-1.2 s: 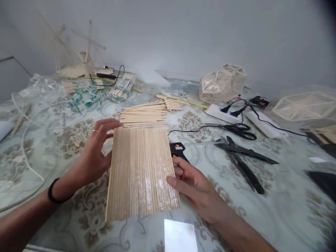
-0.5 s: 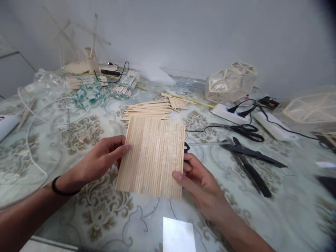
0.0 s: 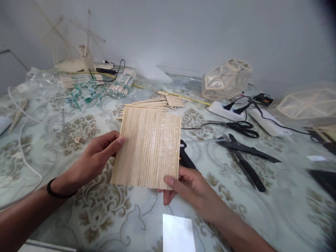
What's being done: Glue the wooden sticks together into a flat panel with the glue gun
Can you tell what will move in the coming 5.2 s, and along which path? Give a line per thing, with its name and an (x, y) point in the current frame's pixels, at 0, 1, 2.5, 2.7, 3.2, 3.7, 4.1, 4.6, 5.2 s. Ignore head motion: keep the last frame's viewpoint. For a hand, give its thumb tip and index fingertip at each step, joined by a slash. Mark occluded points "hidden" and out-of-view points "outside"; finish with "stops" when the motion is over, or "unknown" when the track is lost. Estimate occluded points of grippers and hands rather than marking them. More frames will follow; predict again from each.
flat panel of wooden sticks: (148, 148) (144, 159) (120, 191) (119, 192) (118, 193) (120, 194) stops
black hot glue gun: (184, 153) (184, 153) (195, 152) (190, 152) (204, 167) (182, 174) (185, 178) (185, 182) (185, 186)
left hand: (123, 139)/(123, 150) (117, 133)/(119, 132) (131, 160)/(126, 163) (130, 160)/(124, 166) stops
right hand: (165, 177)/(163, 186) (166, 181)/(169, 194) (181, 164)/(188, 161) (186, 165)/(187, 160) (185, 173)/(175, 164) (172, 182)/(172, 178) (169, 185)/(174, 184) (168, 188)/(178, 190) (169, 193)/(176, 193)

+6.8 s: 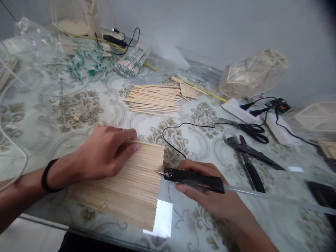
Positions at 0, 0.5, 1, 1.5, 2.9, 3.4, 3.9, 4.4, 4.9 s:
flat panel of wooden sticks: (122, 181) (122, 181) (122, 182) (122, 182) (122, 183) (122, 179) (121, 181) (119, 189) (120, 178)
black hot glue gun: (193, 180) (191, 179) (194, 176) (192, 181) (191, 183) (189, 187) (192, 179) (195, 172) (188, 187)
left hand: (136, 145)/(127, 151) (135, 145)/(127, 152) (136, 146)/(127, 152) (135, 146)/(126, 153) (135, 147)/(127, 153) (134, 145)/(127, 150) (134, 147)/(126, 153) (137, 152)/(127, 158) (133, 144)/(125, 151)
right hand: (173, 184)/(182, 184) (171, 182)/(181, 182) (173, 178)/(181, 179) (173, 185)/(177, 178) (171, 185)/(176, 184) (171, 191)/(173, 183) (173, 180)/(178, 182) (173, 173)/(178, 172) (169, 190)/(174, 189)

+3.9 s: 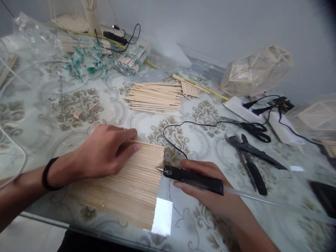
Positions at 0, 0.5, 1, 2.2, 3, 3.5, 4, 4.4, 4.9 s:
flat panel of wooden sticks: (121, 180) (119, 188) (120, 177) (118, 183) (116, 187) (119, 175) (119, 170) (121, 174) (122, 186)
black hot glue gun: (193, 178) (195, 171) (188, 186) (188, 179) (191, 176) (183, 195) (184, 200) (187, 205) (190, 201)
left hand: (134, 146)/(126, 152) (137, 151)/(128, 157) (134, 143)/(126, 150) (135, 149)/(126, 154) (138, 153)/(128, 159) (135, 145)/(124, 151) (134, 141)/(125, 147) (136, 144)/(127, 151) (139, 147)/(129, 155)
right hand: (173, 179)/(179, 181) (174, 172)/(179, 171) (170, 189)/(175, 188) (171, 180)/(176, 183) (174, 177)/(174, 173) (173, 195)/(171, 195) (173, 202)/(171, 196) (179, 208)/(171, 196) (181, 201)/(170, 189)

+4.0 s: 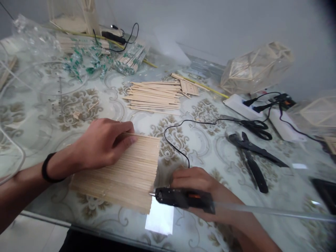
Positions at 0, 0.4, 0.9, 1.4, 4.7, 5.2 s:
flat panel of wooden sticks: (119, 169) (120, 174) (122, 185) (115, 173) (121, 173) (121, 173)
black hot glue gun: (184, 199) (187, 203) (191, 200) hidden (173, 168) (173, 168)
left hand: (133, 140)/(125, 146) (135, 144)/(126, 151) (138, 146)/(128, 155) (133, 139)/(127, 145) (97, 162)/(106, 139) (97, 160)/(107, 139)
right hand: (173, 200)/(170, 195) (179, 206)/(170, 195) (180, 199)/(169, 188) unknown

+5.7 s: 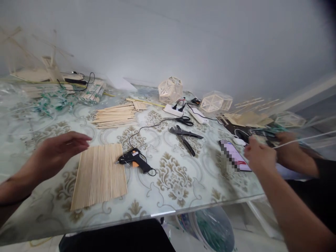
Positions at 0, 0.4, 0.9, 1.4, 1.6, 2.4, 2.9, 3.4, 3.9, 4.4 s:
flat panel of wooden sticks: (100, 174) (100, 174) (100, 174) (100, 174) (100, 174) (101, 168) (98, 183) (102, 181) (101, 181) (97, 188)
black hot glue gun: (134, 158) (134, 158) (134, 158) (132, 156) (132, 155) (140, 130) (134, 140) (138, 145) (134, 146) (135, 148)
left hand: (88, 146)/(88, 142) (108, 145)/(109, 143) (105, 163)/(107, 145) (108, 163)/(109, 145) (109, 165)/(112, 146) (110, 148)/(111, 137) (111, 149)/(111, 151) (113, 148)/(114, 147) (112, 148)/(114, 150) (115, 152)/(117, 151)
right hand: (251, 131)/(240, 134) (140, 139)/(157, 149) (131, 145)/(142, 151) (131, 170)/(142, 159) (136, 166)/(141, 159) (144, 143)/(142, 141) (135, 148)/(136, 148) (132, 155)/(135, 153) (130, 152)/(138, 158) (131, 154)/(138, 158)

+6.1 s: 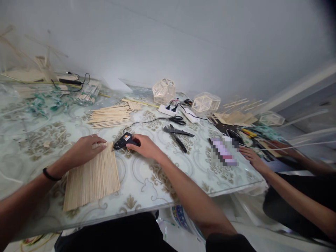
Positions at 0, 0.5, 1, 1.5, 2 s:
flat panel of wooden sticks: (93, 175) (96, 180) (100, 177) (97, 181) (94, 185)
black hot glue gun: (125, 141) (130, 143) (130, 145) (129, 150) (130, 145)
left hand: (106, 144)/(106, 145) (110, 148)/(111, 148) (108, 147)/(111, 147) (106, 148)/(109, 149) (110, 152)/(110, 152)

